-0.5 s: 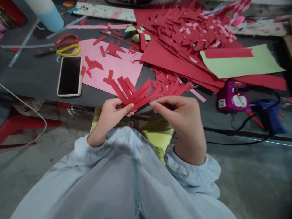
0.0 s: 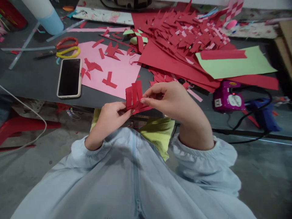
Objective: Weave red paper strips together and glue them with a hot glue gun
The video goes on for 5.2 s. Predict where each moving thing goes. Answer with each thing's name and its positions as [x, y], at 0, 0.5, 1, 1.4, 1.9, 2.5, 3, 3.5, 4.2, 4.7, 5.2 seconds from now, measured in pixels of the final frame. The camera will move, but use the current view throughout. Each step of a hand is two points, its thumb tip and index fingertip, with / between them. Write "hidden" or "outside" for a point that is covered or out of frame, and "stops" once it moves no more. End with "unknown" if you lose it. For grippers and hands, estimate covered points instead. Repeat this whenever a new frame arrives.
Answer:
woven red paper strips: [137, 102] [136, 102] [129, 97] [134, 101] [133, 101] [133, 103] [135, 104] [134, 105] [136, 112] [136, 115] [135, 117]
right hand: [141, 100]/[143, 103] [139, 99]/[140, 104] [146, 93]/[148, 103] [143, 97]/[148, 107] [142, 100]/[146, 111] [146, 113]/[153, 123] [143, 106]/[140, 102] [141, 109]/[136, 104] [143, 117]/[139, 113] [147, 113]/[144, 111] [145, 118]/[142, 117]

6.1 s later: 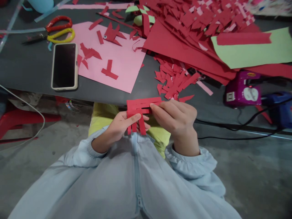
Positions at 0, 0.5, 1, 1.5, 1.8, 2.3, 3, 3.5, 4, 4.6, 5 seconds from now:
woven red paper strips: [137, 109] [139, 108] [139, 107] [133, 100] [136, 102] [134, 100] [144, 101] stops
left hand: [142, 114]/[147, 119] [143, 115]/[145, 118] [140, 114]/[147, 119] [135, 105]/[141, 111] [138, 108]/[143, 116] [138, 105]/[144, 112] [149, 109]/[151, 115] [147, 104]/[153, 113] [151, 108]/[154, 118] [149, 108]/[152, 119] [150, 110]/[144, 121]
right hand: [154, 108]/[150, 108] [159, 94]/[152, 89] [146, 97]/[148, 104] [149, 102]/[148, 100] [150, 102]/[146, 103] [155, 102]/[151, 100] [152, 100]/[153, 107] [156, 98]/[155, 108] [151, 98]/[154, 110] [150, 97]/[150, 107] [147, 97]/[153, 113]

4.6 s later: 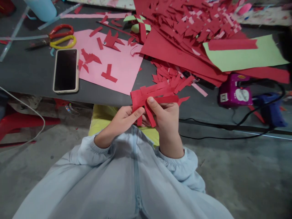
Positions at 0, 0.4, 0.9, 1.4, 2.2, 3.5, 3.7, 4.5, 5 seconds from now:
left hand: [147, 109]/[151, 119] [148, 111]/[143, 121] [145, 114]/[141, 113] [146, 115]/[144, 113] [136, 105]/[132, 112] [135, 100]/[135, 109] [137, 100]/[133, 112] [140, 101]/[137, 107] [137, 94]/[132, 107]
right hand: [148, 98]/[148, 108] [145, 98]/[151, 114] [143, 97]/[158, 114] [143, 97]/[156, 114] [142, 106]/[145, 112] [137, 110]/[139, 111] [138, 109]/[141, 111] [141, 107]/[143, 109] [140, 109]/[143, 112]

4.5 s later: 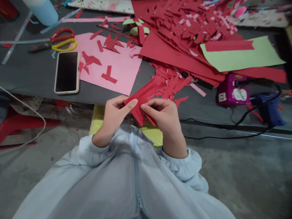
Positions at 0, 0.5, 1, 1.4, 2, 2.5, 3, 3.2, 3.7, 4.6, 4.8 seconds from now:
left hand: [139, 101]/[136, 107] [136, 94]/[132, 108] [136, 98]/[136, 108] [134, 100]/[135, 107] [135, 101]/[136, 107] [138, 99]/[136, 105] [139, 97]/[137, 103] [139, 97]/[136, 104] [141, 99]/[137, 106] [134, 93]/[133, 101] [126, 87]/[132, 101]

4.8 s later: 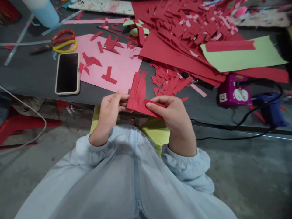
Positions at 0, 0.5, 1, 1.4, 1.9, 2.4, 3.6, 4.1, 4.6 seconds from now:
woven red paper strips: [139, 100] [139, 98] [140, 98] [141, 98] [148, 98] [149, 112] [141, 101] stops
left hand: [125, 88]/[131, 102] [136, 105]/[132, 101] [135, 103]/[131, 92] [135, 104]/[133, 92] [135, 107]/[136, 105] [133, 99]/[133, 99] [138, 101]/[134, 111] [140, 103]/[137, 107] [142, 104]/[141, 104]
right hand: [145, 105]/[147, 107] [143, 104]/[147, 106] [141, 109]/[148, 113] [142, 111]/[148, 113] [144, 106]/[146, 106] [157, 109]/[150, 115] [144, 106]/[145, 111] [143, 106]/[144, 112] [144, 105]/[146, 109]

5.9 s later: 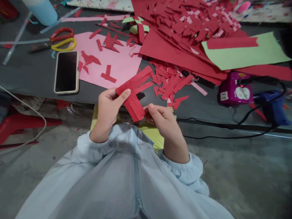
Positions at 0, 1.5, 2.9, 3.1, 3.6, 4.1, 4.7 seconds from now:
woven red paper strips: [132, 92] [143, 106] [143, 112] [143, 112] [144, 113] [145, 113] [143, 111]
left hand: [132, 90]/[128, 94] [144, 108]/[138, 110] [145, 109]/[142, 112] [145, 110]/[142, 113] [146, 110]/[142, 115] [144, 107]/[144, 115] [140, 105]/[141, 111]
right hand: [146, 106]/[141, 118] [150, 98]/[149, 109] [157, 95]/[162, 92] [155, 98]/[161, 97] [154, 92]/[161, 94] [157, 88]/[166, 87] [177, 81]/[169, 87]

